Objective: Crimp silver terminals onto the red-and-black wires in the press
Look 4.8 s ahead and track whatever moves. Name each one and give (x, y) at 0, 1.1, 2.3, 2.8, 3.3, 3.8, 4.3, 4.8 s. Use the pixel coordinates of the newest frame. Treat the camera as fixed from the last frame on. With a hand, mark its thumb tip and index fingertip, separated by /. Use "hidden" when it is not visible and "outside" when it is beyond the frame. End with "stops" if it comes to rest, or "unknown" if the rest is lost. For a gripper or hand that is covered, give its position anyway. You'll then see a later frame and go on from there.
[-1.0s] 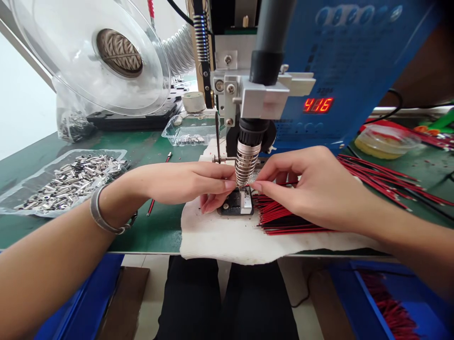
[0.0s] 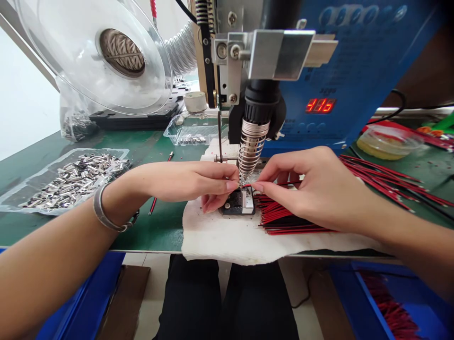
red-and-black wire: (264, 186) (274, 184) (275, 186) (275, 186) (275, 185) stops
left hand: (242, 186)/(220, 206) (243, 186)/(209, 206) (228, 169)/(203, 171) stops

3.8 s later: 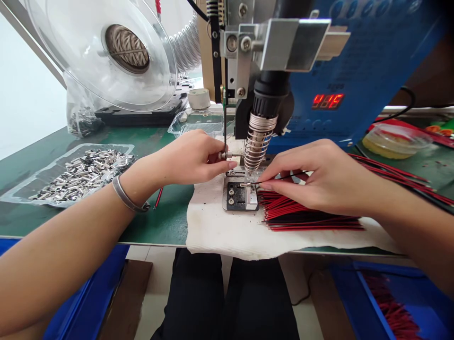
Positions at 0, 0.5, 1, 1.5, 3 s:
red-and-black wire: (279, 178) (278, 178) (278, 178) (305, 179) (157, 161)
silver terminal: (244, 185) (244, 185) (244, 185) (257, 178) (170, 132)
left hand: (232, 165)/(205, 166) (232, 166)/(206, 165) (233, 165)/(207, 165) (237, 201)/(237, 220) (163, 157)/(147, 173)
right hand: (264, 184)/(262, 193) (262, 184)/(260, 192) (263, 184)/(261, 193) (289, 178)/(284, 189) (278, 195)/(291, 195)

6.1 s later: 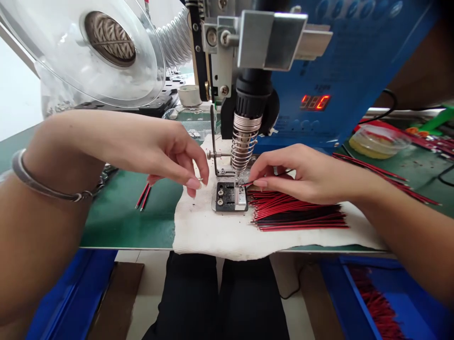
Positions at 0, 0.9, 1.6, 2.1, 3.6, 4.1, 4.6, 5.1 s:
red-and-black wire: (268, 178) (264, 180) (263, 181) (262, 180) (260, 180) stops
silver terminal: (201, 181) (232, 180) stops
left hand: (200, 183)/(198, 186) (230, 186)/(209, 209) (233, 183)/(213, 202) (235, 184)/(211, 204) (233, 184)/(211, 205) (233, 184)/(212, 204) stops
right hand: (258, 183)/(251, 186) (251, 184)/(248, 192) (249, 184)/(251, 193) (250, 182)/(252, 192) stops

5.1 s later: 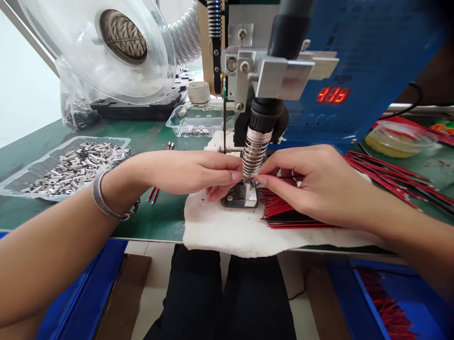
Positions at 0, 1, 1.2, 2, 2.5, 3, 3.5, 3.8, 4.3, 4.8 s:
left hand: (242, 179)/(224, 196) (244, 181)/(222, 199) (243, 182)/(224, 198) (245, 180)/(221, 198) (246, 181)/(222, 201) (245, 182)/(222, 201) (242, 184)/(220, 200) (242, 183)/(221, 200) (238, 171)/(206, 191) (229, 152)/(202, 159)

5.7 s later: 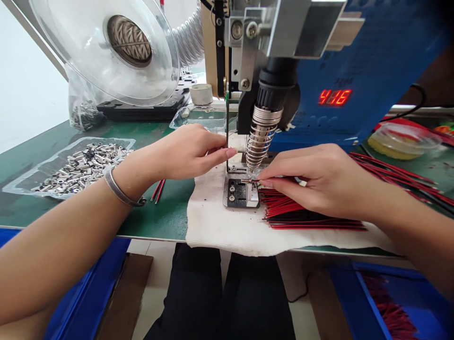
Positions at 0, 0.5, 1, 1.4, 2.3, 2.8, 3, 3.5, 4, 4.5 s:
red-and-black wire: (277, 178) (276, 177) (276, 177) (277, 178) (277, 176) (282, 173) stops
silver terminal: (245, 181) (245, 181) (245, 182) (245, 181) (245, 181) (249, 177) (250, 176) stops
right hand: (267, 182)/(259, 192) (267, 182)/(259, 193) (267, 181)/(259, 193) (267, 182)/(260, 193) (266, 181)/(258, 185) (270, 175)/(266, 181) (271, 173)/(266, 179) stops

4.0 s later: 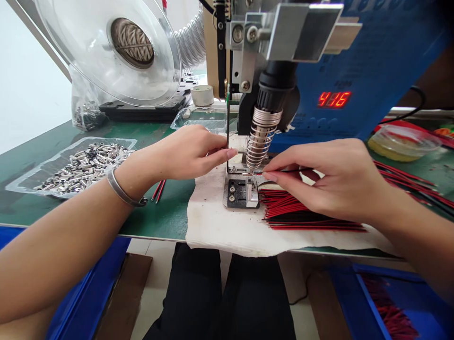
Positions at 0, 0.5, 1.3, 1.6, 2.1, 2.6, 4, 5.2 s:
red-and-black wire: (284, 170) (283, 170) (282, 169) (283, 172) (287, 182) (294, 218) (147, 172) (151, 173)
silver terminal: (249, 174) (249, 174) (248, 175) (249, 176) (246, 186) (257, 201) (167, 145) (166, 146)
left hand: (234, 154)/(210, 161) (234, 154)/(209, 161) (235, 154)/(211, 163) (234, 155)/(211, 163) (206, 171)/(187, 199) (314, 237)/(315, 281) (163, 154)/(148, 169) (168, 156)/(145, 173)
right hand: (273, 172)/(269, 181) (273, 172)/(268, 179) (270, 172)/(264, 179) (271, 174)/(267, 181) (276, 184)/(280, 198) (298, 223)/(317, 249) (280, 198)/(293, 203) (276, 200)/(291, 204)

